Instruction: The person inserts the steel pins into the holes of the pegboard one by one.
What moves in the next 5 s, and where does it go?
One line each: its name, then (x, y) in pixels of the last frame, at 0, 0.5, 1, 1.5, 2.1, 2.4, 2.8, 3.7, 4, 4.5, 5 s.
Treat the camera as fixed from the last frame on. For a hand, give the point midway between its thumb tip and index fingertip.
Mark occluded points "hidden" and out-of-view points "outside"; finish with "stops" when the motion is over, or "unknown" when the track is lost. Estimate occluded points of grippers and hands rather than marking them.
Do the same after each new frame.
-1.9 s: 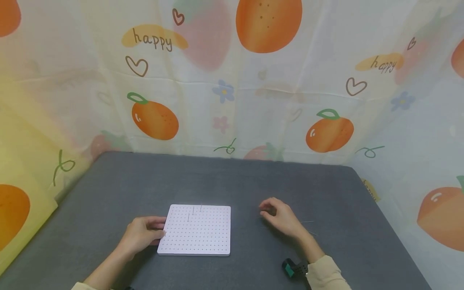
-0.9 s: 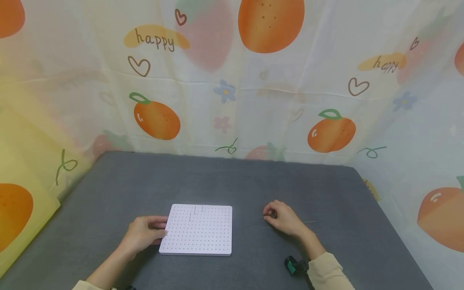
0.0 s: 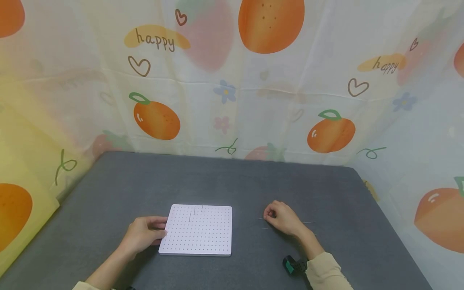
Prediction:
steel pin: (265, 217) (264, 216) (258, 211) (249, 206) (235, 206) (228, 206) (220, 207) (206, 210) (204, 210) stops
right hand: (260, 217) (261, 215) (254, 209) (245, 205) (232, 203) (226, 202) (217, 202) (204, 206) (202, 206) stops

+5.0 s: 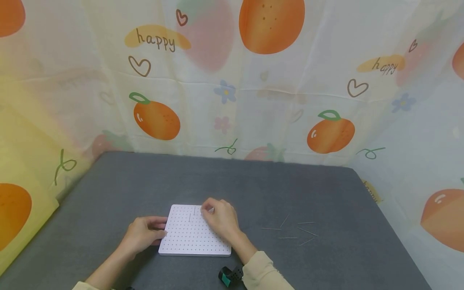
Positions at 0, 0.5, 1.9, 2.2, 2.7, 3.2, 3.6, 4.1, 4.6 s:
right hand: (200, 209) (205, 209) (253, 217) (259, 220) (264, 224) (266, 227) stops

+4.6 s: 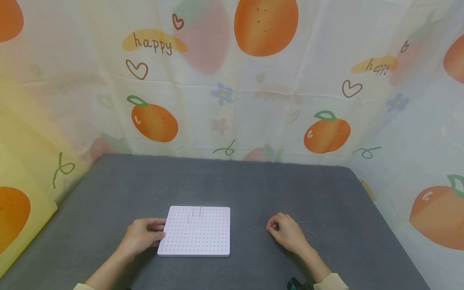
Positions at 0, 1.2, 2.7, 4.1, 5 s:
steel pin: (267, 229) (250, 220) (213, 214) (196, 217) (195, 219)
right hand: (264, 228) (248, 219) (210, 209) (193, 215) (193, 217)

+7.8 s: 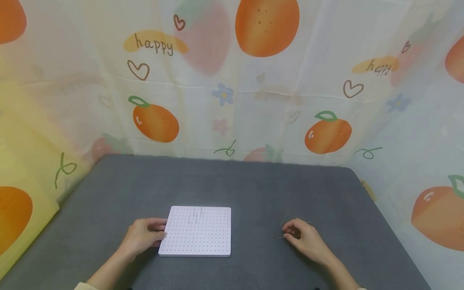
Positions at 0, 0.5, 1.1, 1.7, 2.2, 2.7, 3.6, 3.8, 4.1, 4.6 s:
steel pin: (285, 237) (285, 237) (285, 237) (284, 237) (281, 231) (268, 221) (241, 215) (235, 216) (224, 216) (213, 217)
right hand: (279, 232) (281, 236) (281, 237) (281, 235) (277, 230) (266, 221) (237, 214) (231, 213) (221, 213) (210, 213)

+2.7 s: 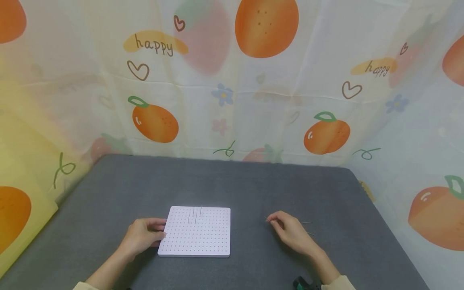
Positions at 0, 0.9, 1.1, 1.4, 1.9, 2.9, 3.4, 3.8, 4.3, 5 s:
steel pin: (268, 222) (241, 216) (234, 216) (224, 216) (213, 217) (203, 218) stops
right hand: (265, 221) (237, 214) (230, 213) (221, 214) (210, 213) (201, 217) (200, 218) (201, 219) (209, 219) (235, 222)

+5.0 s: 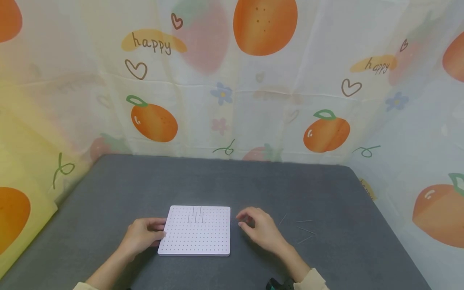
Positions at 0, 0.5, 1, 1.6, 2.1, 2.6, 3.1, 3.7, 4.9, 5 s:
steel pin: (305, 238) (305, 238) (305, 238) (305, 238) (305, 238) (305, 238) (305, 240) (304, 239) (265, 220) (262, 218)
right hand: (235, 221) (256, 228) (275, 231) (296, 234) (298, 237) (299, 240) (301, 241) (298, 237) (262, 218) (259, 217)

